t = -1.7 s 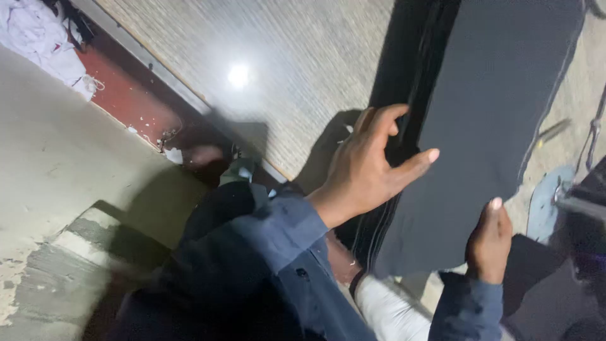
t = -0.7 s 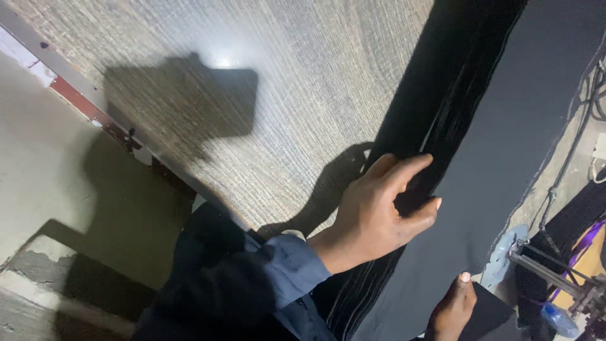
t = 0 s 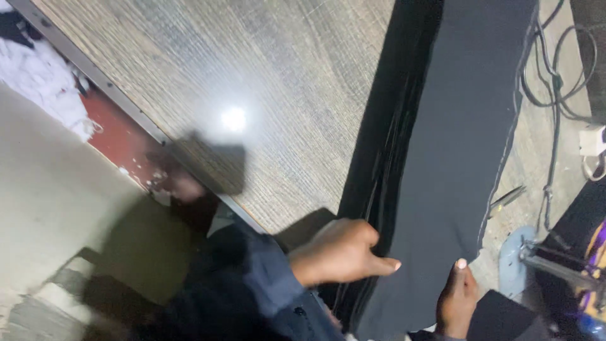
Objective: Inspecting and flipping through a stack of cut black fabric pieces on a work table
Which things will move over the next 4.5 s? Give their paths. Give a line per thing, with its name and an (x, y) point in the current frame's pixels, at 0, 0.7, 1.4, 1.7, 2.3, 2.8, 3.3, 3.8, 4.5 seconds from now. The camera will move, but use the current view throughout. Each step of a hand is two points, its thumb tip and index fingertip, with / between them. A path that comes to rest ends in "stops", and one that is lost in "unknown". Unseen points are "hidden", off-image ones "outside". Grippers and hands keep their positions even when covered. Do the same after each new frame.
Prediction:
stack of cut black fabric pieces: (459, 133) (484, 200) (485, 175) (472, 189) (458, 194) (450, 195) (447, 202) (440, 197) (434, 212)
left hand: (401, 265)/(353, 258) (413, 340)/outside outside outside outside (402, 335)/(351, 335) outside (384, 337)/outside (367, 321)/(328, 331)
right hand: (462, 263)/(455, 285) (501, 306)/(490, 294) (523, 333)/(516, 325) (491, 331)/(481, 308) (460, 315)/(455, 304) (483, 328)/(481, 313) (477, 325)/(474, 309) (469, 333)/(458, 304) (456, 319)/(452, 296)

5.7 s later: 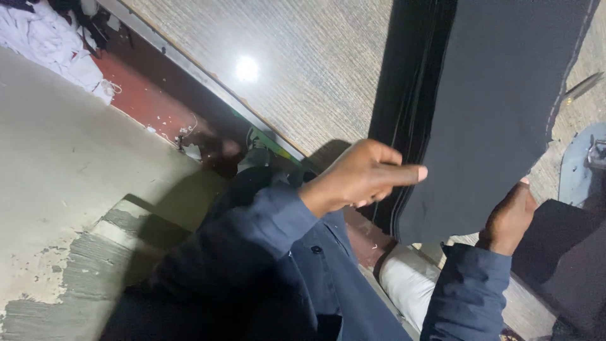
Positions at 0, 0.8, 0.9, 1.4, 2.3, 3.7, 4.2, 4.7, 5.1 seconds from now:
stack of cut black fabric pieces: (497, 90) (503, 78) (496, 78) (501, 78) (502, 50) (512, 45) (517, 45) (549, 29) (555, 25)
left hand: (425, 173)/(393, 186) (435, 197)/(392, 203) (433, 214)/(391, 225) (433, 213)/(386, 246) (428, 116)/(409, 70) (457, 146)/(399, 146) (463, 214)/(412, 208) (580, 238)/(507, 244) (603, 242)/(547, 257)
right hand: (527, 182)/(510, 196) (522, 184)/(506, 202) (513, 184)/(505, 191) (523, 184)/(507, 203) (508, 194)/(503, 196) (513, 187)/(503, 202) (522, 181)/(517, 203) (519, 255)/(477, 232) (591, 241)/outside

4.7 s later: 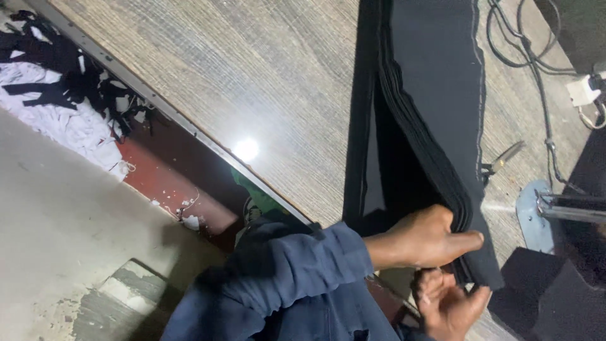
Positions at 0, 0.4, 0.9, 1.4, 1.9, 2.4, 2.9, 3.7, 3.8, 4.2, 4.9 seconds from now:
stack of cut black fabric pieces: (443, 114) (440, 112) (441, 128) (435, 135) (430, 139) (429, 142) (428, 140) (425, 145) (428, 145) stops
left hand: (479, 236)/(442, 251) (488, 234)/(466, 254) (450, 241)/(424, 253) (416, 243)/(389, 251) (399, 244)/(380, 251) (394, 240)/(371, 248) (387, 236)/(362, 256) (383, 245)/(344, 254) (381, 250)/(345, 261) (376, 258)/(342, 263) (372, 263)/(348, 264)
right hand: (483, 283)/(447, 268) (521, 257)/(548, 234) (505, 265)/(545, 251) (497, 250)/(491, 238) (469, 249)/(467, 254) (465, 249)/(461, 241) (472, 251)/(467, 242) (467, 251)/(464, 246) (466, 251)/(468, 261) (467, 252)/(464, 259) (466, 254)/(460, 263)

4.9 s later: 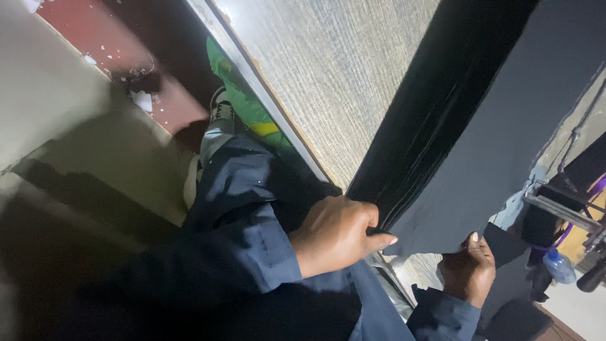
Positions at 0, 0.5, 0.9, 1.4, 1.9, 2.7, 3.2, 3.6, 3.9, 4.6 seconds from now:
stack of cut black fabric pieces: (516, 114) (514, 125) (512, 123) (513, 124) (525, 132) (515, 120) (515, 119) (530, 113) (538, 100) (565, 88)
left hand: (393, 241)/(361, 234) (396, 252)/(393, 230) (401, 243)/(360, 230) (442, 265)/(394, 266) (465, 276)/(416, 271) (406, 244)/(364, 239) (402, 236)/(357, 230) (454, 176)/(438, 115) (457, 168)/(453, 109) (510, 212)/(458, 197)
right hand: (471, 236)/(461, 243) (475, 234)/(464, 230) (475, 236)/(461, 242) (488, 245)/(466, 258) (478, 257)/(491, 240) (481, 242)/(471, 265) (468, 252)/(472, 247) (509, 199)/(477, 189) (503, 198)/(481, 209) (498, 198)/(475, 202)

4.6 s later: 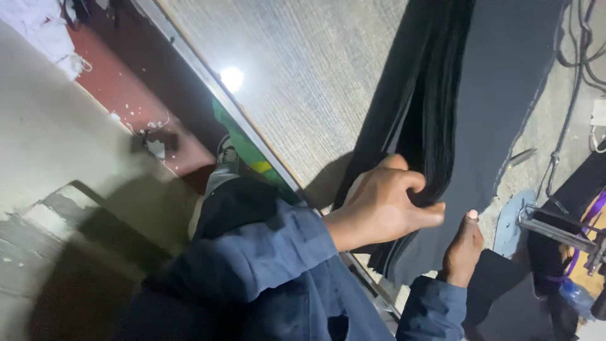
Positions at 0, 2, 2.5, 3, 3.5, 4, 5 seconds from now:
stack of cut black fabric pieces: (492, 114) (512, 124) (490, 121) (477, 123) (473, 126) (466, 125) (461, 149)
left hand: (446, 210)/(409, 204) (561, 291)/(501, 314) (481, 255)/(444, 269) (438, 241)/(407, 255) (401, 230)/(377, 234) (387, 232)/(354, 255) (365, 243)/(336, 256)

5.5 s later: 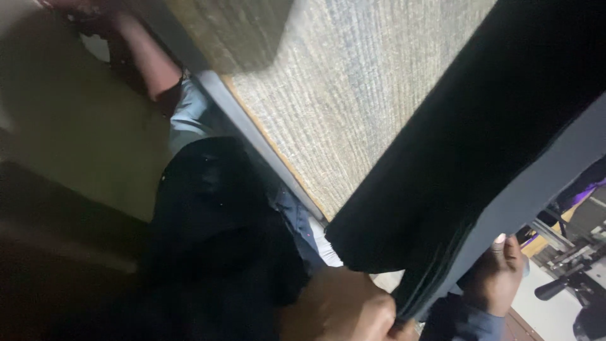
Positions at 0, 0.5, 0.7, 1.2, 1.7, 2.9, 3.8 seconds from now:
stack of cut black fabric pieces: (540, 166) (531, 175) (525, 176) (537, 167) (591, 159) outside outside
left hand: (412, 315)/(367, 308) (392, 287)/(350, 288) (393, 288)/(350, 291) (388, 289)/(343, 291) (466, 272)/(441, 222) (494, 245)/(487, 182) outside/(462, 289)
right hand: (501, 235)/(497, 259) (508, 231)/(499, 257) (507, 230)/(500, 255) (505, 232)/(496, 243) (515, 239)/(492, 259) (527, 251)/(499, 257) (510, 226)/(476, 237)

